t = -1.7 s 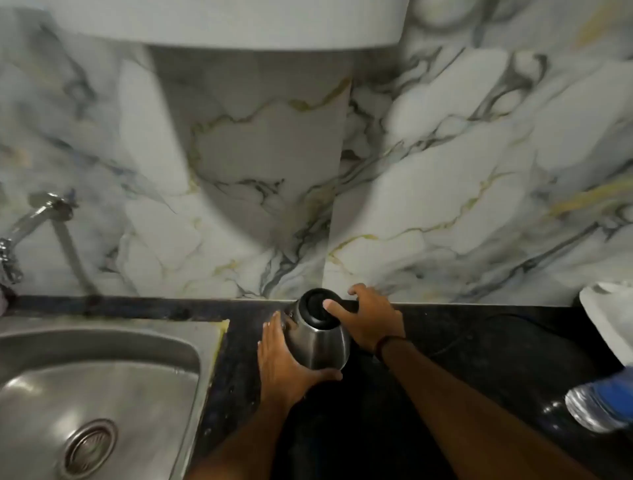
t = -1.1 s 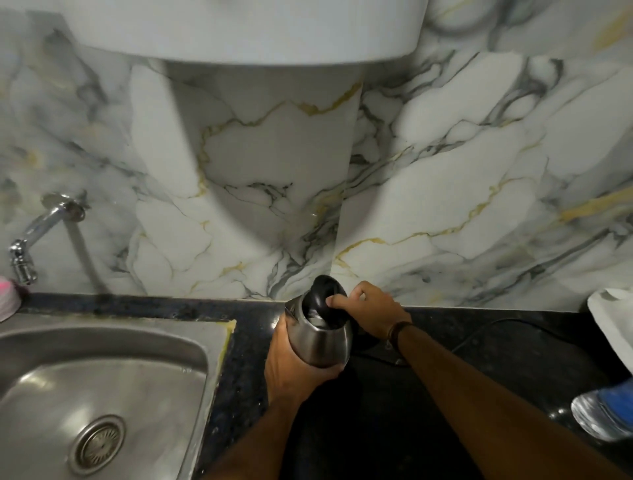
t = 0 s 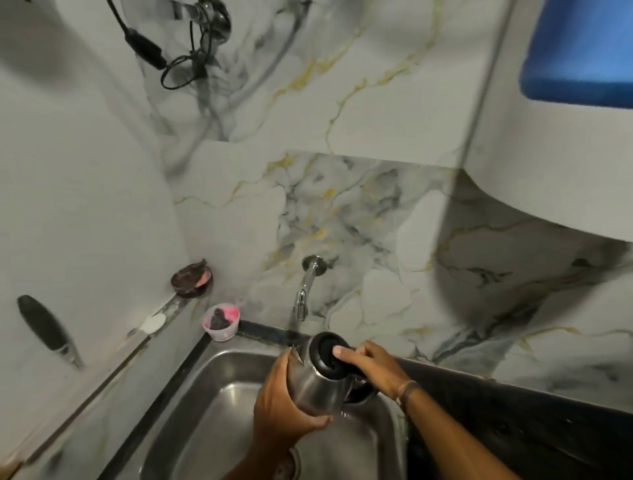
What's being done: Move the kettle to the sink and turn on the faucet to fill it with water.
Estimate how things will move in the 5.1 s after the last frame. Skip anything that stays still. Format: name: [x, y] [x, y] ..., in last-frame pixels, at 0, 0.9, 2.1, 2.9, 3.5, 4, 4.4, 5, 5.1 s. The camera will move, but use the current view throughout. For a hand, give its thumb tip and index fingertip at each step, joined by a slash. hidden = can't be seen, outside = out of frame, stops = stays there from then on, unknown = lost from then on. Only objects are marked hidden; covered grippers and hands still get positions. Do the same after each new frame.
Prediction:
stainless steel electric kettle with black lid: [321, 377] [295, 365] [296, 359] [294, 363] stops
left hand: [334, 422]/[291, 348] [305, 411]/[275, 344] [311, 315]/[290, 314] [311, 317]/[293, 310] stops
right hand: [334, 350]/[359, 363] [324, 333]/[316, 345] [327, 325]/[327, 340] [325, 329]/[321, 339] stops

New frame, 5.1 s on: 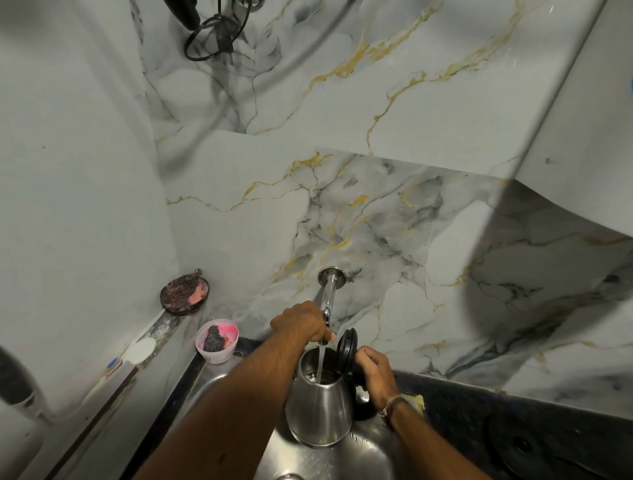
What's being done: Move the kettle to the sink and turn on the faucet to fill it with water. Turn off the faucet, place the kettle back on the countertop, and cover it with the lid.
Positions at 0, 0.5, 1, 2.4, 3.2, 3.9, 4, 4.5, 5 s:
stainless steel electric kettle with black lid: [320, 399] [321, 399] [322, 401] [322, 403] [325, 406] [401, 446] [429, 454] [592, 477] [600, 442]
left hand: [333, 338]/[309, 328] [332, 338]/[309, 327] [334, 339]/[311, 327] [336, 338]/[313, 325] [315, 326]/[299, 321] outside/[379, 413] outside/[409, 418] outside/[537, 432] outside/[551, 415]
right hand: [353, 356]/[351, 367] [354, 357]/[353, 368] [352, 357]/[350, 368] [351, 358]/[349, 370] [353, 366]/[355, 378] [445, 414]/[442, 421] [478, 424]/[468, 431] [610, 452]/[613, 454] [629, 403]/[626, 422]

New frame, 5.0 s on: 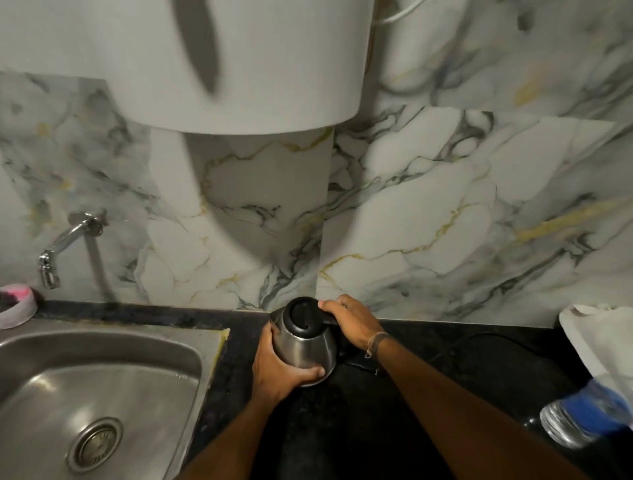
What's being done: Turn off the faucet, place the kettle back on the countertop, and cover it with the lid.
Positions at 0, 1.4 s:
right hand: [318, 299]/[332, 318] [324, 319]/[329, 320]

